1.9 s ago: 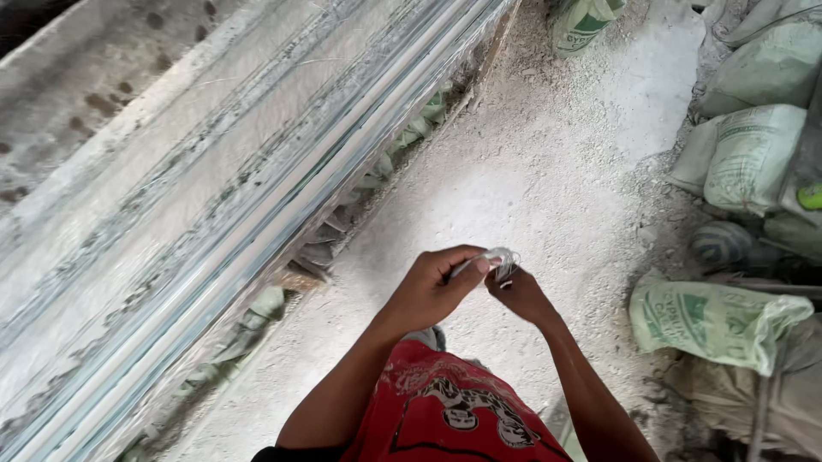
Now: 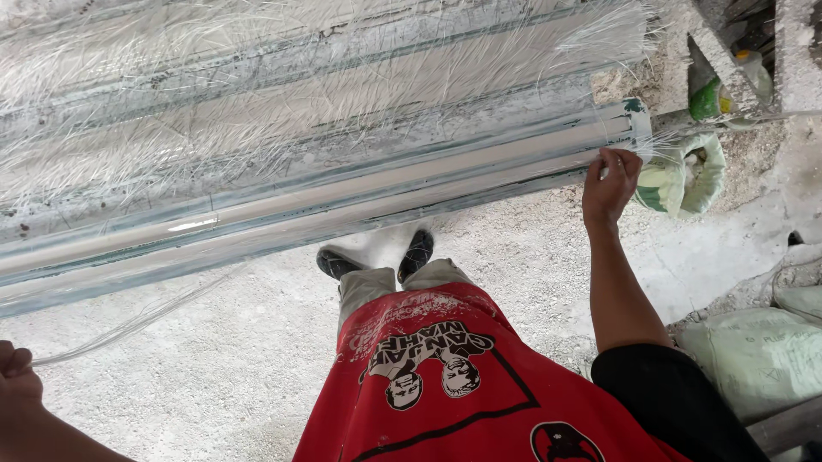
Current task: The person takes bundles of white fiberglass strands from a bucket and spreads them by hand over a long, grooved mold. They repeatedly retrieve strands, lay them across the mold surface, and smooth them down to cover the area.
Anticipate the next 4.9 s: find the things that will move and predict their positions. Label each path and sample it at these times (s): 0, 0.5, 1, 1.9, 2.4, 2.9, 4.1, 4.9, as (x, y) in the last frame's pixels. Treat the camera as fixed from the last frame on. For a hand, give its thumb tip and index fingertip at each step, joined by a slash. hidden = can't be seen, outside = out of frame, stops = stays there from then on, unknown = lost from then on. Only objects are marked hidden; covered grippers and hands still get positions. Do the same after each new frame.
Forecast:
bundle of white fiberglass strands: (263, 259) (237, 272) (219, 275) (83, 287) (94, 274) (16, 300) outside outside
right hand: (601, 158)/(602, 150) (576, 167)/(577, 156) (572, 165)/(572, 159) (444, 183)/(444, 166) (198, 230)/(212, 228) (224, 228)/(237, 225) outside outside

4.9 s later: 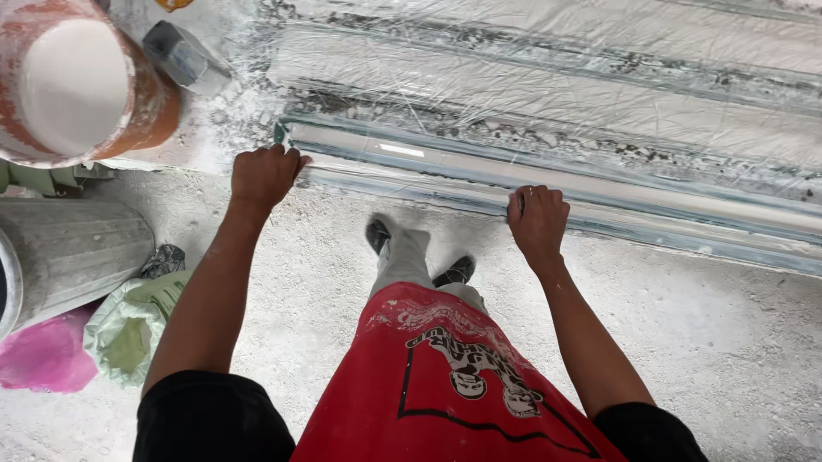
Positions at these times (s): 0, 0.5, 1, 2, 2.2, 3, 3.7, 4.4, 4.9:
bundle of white fiberglass strands: (469, 195) (346, 178) (300, 174) hidden hidden hidden hidden hidden hidden
left hand: (313, 154)/(292, 161) (296, 150)/(277, 150) (260, 147)/(247, 134) (198, 453)/(226, 427) outside outside outside outside outside
right hand: (510, 190)/(515, 190) (358, 171)/(359, 167) (322, 171)/(309, 161) (226, 392)/(220, 368) (209, 450)/(198, 433) outside outside outside outside

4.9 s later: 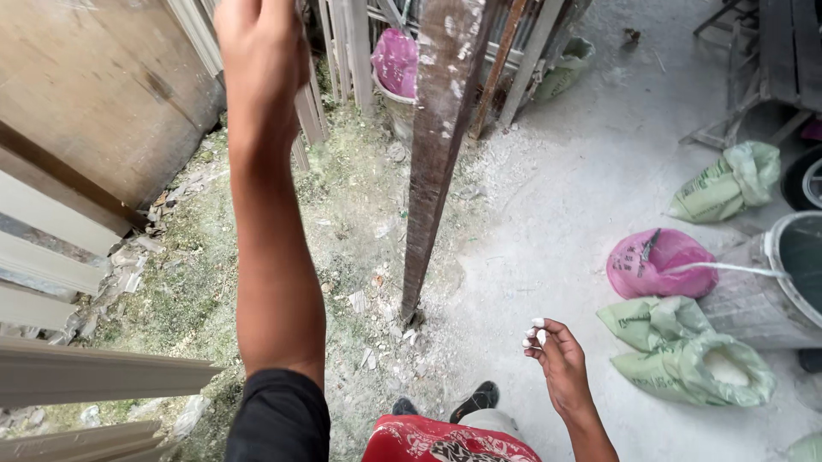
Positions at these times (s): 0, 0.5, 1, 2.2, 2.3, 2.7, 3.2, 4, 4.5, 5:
bundle of white fiberglass strands: (485, 277) (538, 423) outside hidden hidden hidden hidden hidden hidden hidden
left hand: outside/(302, 22) (534, 439)/(522, 442) outside unknown
right hand: (544, 336)/(535, 327) (524, 448)/(527, 395) outside outside outside unknown

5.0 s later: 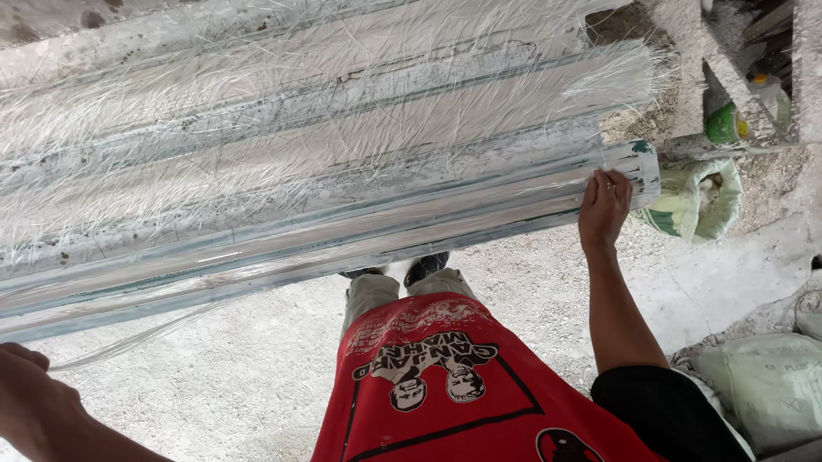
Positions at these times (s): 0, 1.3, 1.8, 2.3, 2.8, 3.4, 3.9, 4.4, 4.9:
bundle of white fiberglass strands: (263, 282) (185, 279) (226, 247) (185, 267) (66, 279) (53, 300) outside outside outside
left hand: outside/(38, 353) (116, 267)/(120, 266) (152, 266)/(151, 257) outside outside outside outside outside outside
right hand: (592, 178)/(595, 172) (543, 190)/(545, 180) (323, 216)/(331, 212) (346, 203)/(356, 198) (243, 231)/(251, 222) (195, 254)/(205, 248) (105, 280)/(113, 273) (7, 297)/(22, 293) outside

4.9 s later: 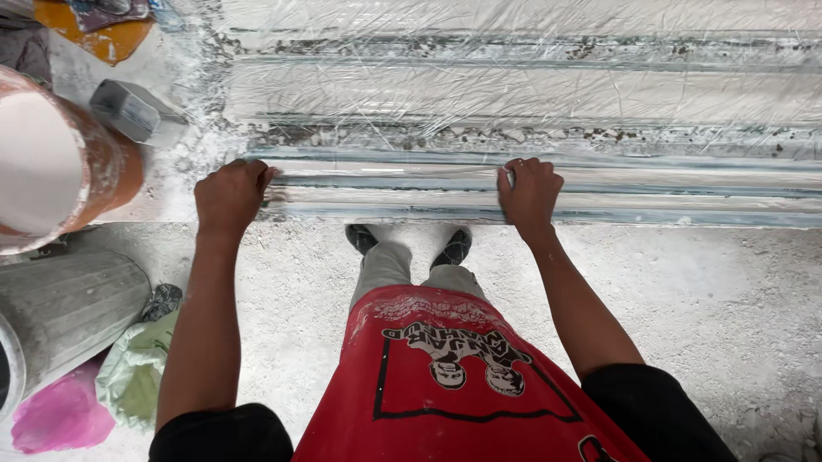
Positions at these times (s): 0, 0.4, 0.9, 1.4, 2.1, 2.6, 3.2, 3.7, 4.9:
bundle of white fiberglass strands: (430, 176) (368, 171) (304, 165) (417, 169) hidden hidden hidden hidden hidden
gray plastic scoop: (128, 112) (128, 112) (128, 112) (128, 112) (126, 13) outside (13, 137) outside (175, 57)
left hand: (275, 167)/(261, 176) (268, 159)/(256, 169) (257, 156)/(246, 161) (180, 141)/(172, 141) (145, 57)/(145, 53) outside (34, 140)/outside (62, 153)/(20, 111) (152, 75)/(171, 52)
right hand: (501, 171)/(510, 170) (415, 170)/(422, 167) (319, 175)/(306, 166) (304, 181)/(286, 166) (266, 101)/(251, 93) (205, 107)/(197, 102) (253, 138)/(247, 134) (277, 131)/(270, 126) (412, 138)/(408, 129)

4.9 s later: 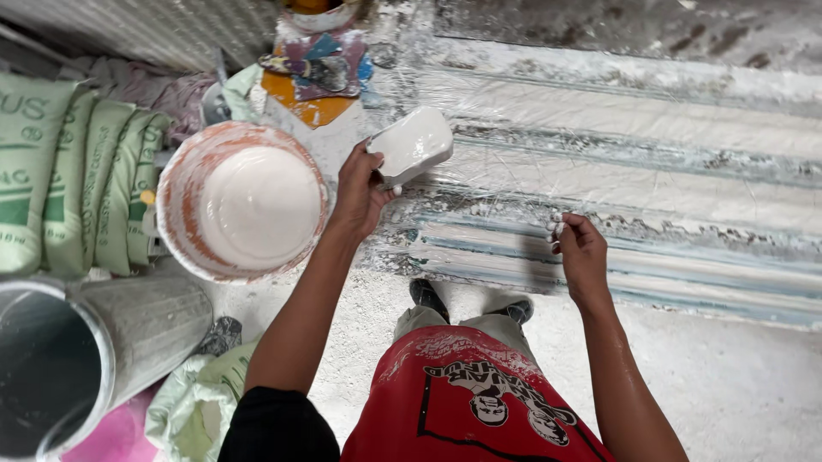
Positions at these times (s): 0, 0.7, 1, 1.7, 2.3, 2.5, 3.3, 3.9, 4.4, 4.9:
gray plastic scoop: (411, 145) (422, 159) (479, 162) (819, 195) outside outside outside outside outside outside
left hand: (377, 154)/(382, 135) (407, 159)/(395, 141) (463, 160)/(454, 138) (801, 182)/(796, 157) outside outside outside outside outside outside
right hand: (563, 224)/(557, 216) (612, 266)/(608, 260) (653, 287)/(647, 280) outside outside outside outside outside outside outside

